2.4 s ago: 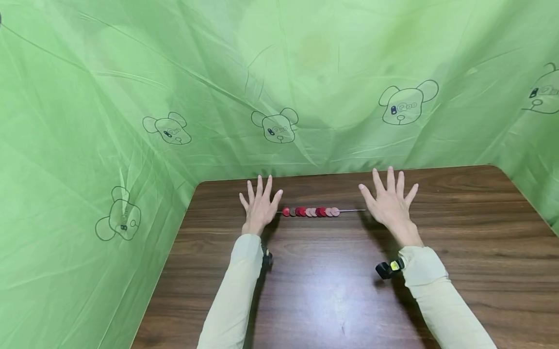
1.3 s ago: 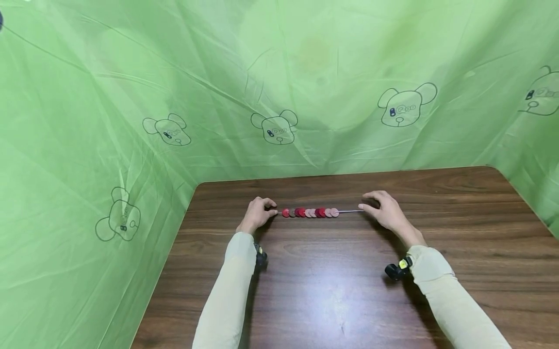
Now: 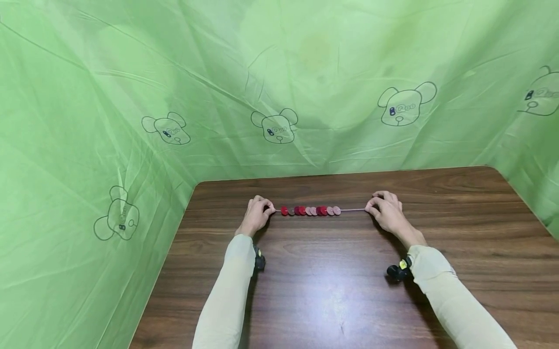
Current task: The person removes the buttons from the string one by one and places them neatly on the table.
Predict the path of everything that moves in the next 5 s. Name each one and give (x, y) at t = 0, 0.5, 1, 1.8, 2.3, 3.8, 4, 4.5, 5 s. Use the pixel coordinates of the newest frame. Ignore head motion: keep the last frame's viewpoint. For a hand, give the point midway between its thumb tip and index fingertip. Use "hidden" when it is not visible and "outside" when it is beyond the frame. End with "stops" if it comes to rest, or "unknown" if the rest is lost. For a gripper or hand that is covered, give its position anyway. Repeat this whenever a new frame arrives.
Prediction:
right hand: (368, 210) (372, 207) (371, 209) (363, 212) (350, 208) (332, 210) (332, 210) (336, 209) (342, 208)

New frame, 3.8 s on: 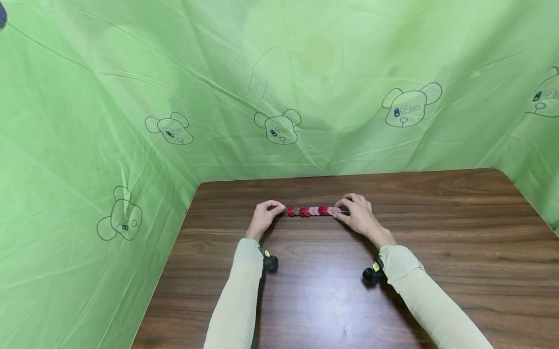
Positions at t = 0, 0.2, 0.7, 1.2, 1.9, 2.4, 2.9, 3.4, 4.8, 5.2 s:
pink button: (337, 211) (337, 211) (341, 210) (347, 208) (359, 207) (368, 206) (371, 205) (374, 206) (351, 208) (339, 213)
right hand: (335, 211) (335, 211) (339, 211) (345, 210) (358, 209) (366, 209) (370, 208) (374, 208) (350, 210) (337, 214)

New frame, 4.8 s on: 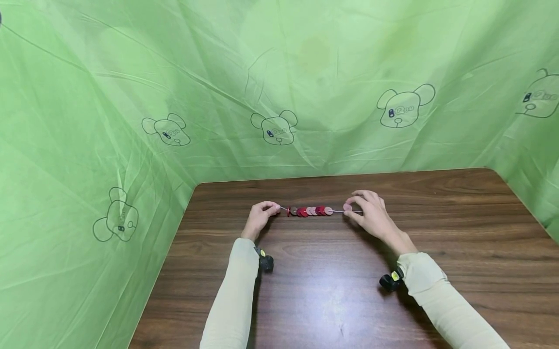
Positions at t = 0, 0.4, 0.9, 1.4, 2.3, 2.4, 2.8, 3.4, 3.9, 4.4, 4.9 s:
pink button: (348, 207) (335, 212) (321, 219) (311, 225) (302, 233) stops
right hand: (346, 210) (334, 214) (319, 221) (309, 227) (300, 237) (299, 237) (298, 237) (299, 230) (309, 219) (322, 215) (326, 214)

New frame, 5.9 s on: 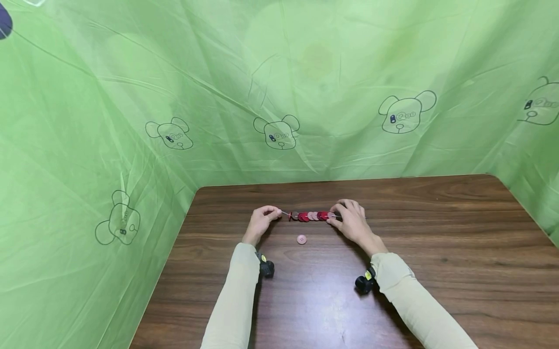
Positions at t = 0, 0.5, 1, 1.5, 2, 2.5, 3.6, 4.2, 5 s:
pink button: (332, 215) (336, 214) (341, 213) (347, 213) (351, 212) (358, 211) (367, 212) stops
right hand: (329, 217) (334, 217) (339, 216) (345, 215) (349, 215) (355, 215) (367, 213) stops

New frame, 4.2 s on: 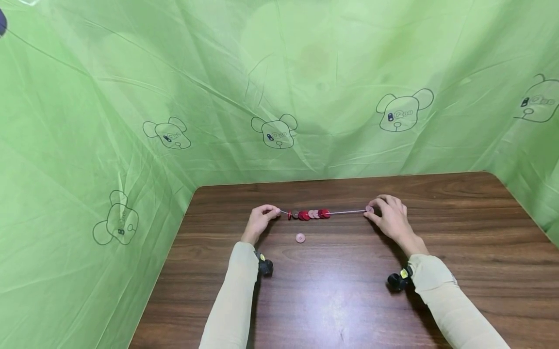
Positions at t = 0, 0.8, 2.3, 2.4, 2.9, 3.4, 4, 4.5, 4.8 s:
pink button: (369, 209) (369, 210) (326, 221) (323, 223) (313, 229) (305, 238) (300, 249) stops
right hand: (369, 211) (368, 211) (322, 224) (320, 226) (311, 234) (302, 242) (297, 252) stops

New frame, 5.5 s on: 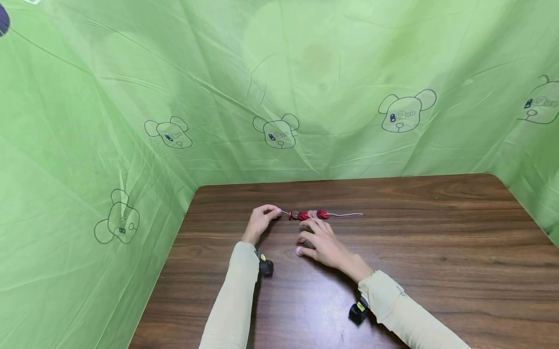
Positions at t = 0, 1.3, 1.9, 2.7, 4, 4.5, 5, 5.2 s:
red button: (324, 214) (325, 214) (325, 215) (326, 214) (333, 213) (335, 214) stops
right hand: (297, 249) (320, 219) (323, 215) (323, 217) (330, 217) (333, 217) (337, 216) (338, 216)

